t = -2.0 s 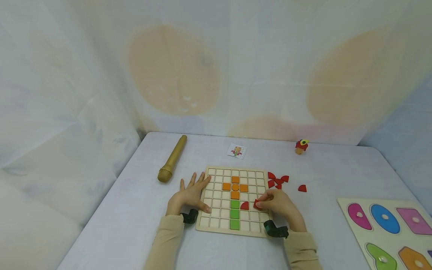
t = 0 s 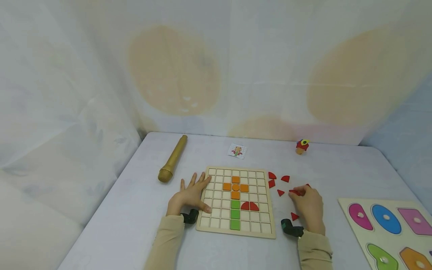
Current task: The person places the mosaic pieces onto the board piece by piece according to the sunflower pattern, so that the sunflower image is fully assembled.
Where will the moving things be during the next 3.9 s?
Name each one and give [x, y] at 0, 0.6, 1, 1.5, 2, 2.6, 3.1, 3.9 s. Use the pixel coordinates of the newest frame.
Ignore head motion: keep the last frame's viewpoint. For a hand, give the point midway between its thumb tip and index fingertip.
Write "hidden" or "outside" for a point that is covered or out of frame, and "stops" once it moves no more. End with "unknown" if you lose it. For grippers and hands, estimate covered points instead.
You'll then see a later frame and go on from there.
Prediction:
red quarter-circle mosaic piece: [297, 192] [299, 196] [297, 196] [286, 197] [277, 195] [268, 203] [253, 205] [243, 215]
right hand: [293, 193] [291, 196] [292, 197] [287, 197] [275, 189] [266, 200] [253, 202] [245, 213]

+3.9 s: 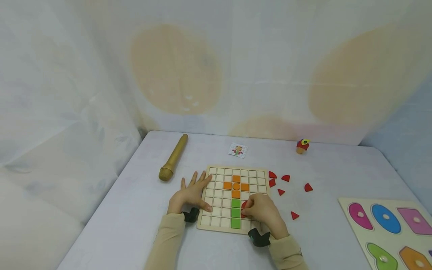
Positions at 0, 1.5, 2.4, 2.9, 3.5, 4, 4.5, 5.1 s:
red triangle mosaic piece: [295, 215] [289, 204] [263, 191] [250, 193] [244, 195] stops
right hand: [245, 212] [289, 203] [266, 191] [250, 190] [245, 192] [246, 190] [271, 183] [282, 193]

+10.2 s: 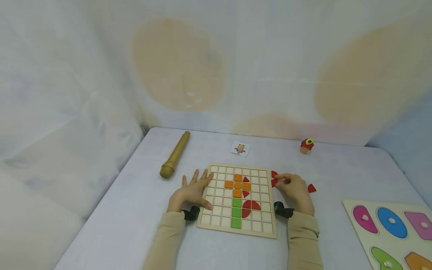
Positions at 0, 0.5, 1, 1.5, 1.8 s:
red triangle mosaic piece: [275, 181] [275, 180] [276, 177] [257, 170] hidden
right hand: [277, 181] [278, 181] [278, 175] [260, 166] unknown

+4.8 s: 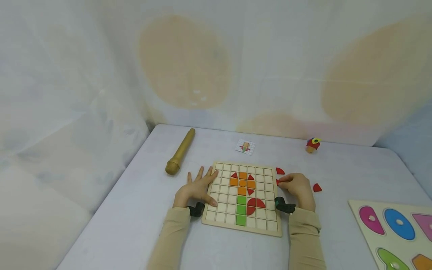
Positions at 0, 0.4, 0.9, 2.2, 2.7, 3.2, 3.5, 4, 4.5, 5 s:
red triangle mosaic piece: [279, 182] [279, 182] [279, 183] [235, 188] stops
right hand: [281, 183] [281, 183] [281, 183] [236, 186] [234, 187] [235, 187] [248, 175] [291, 167] [298, 174] [296, 183]

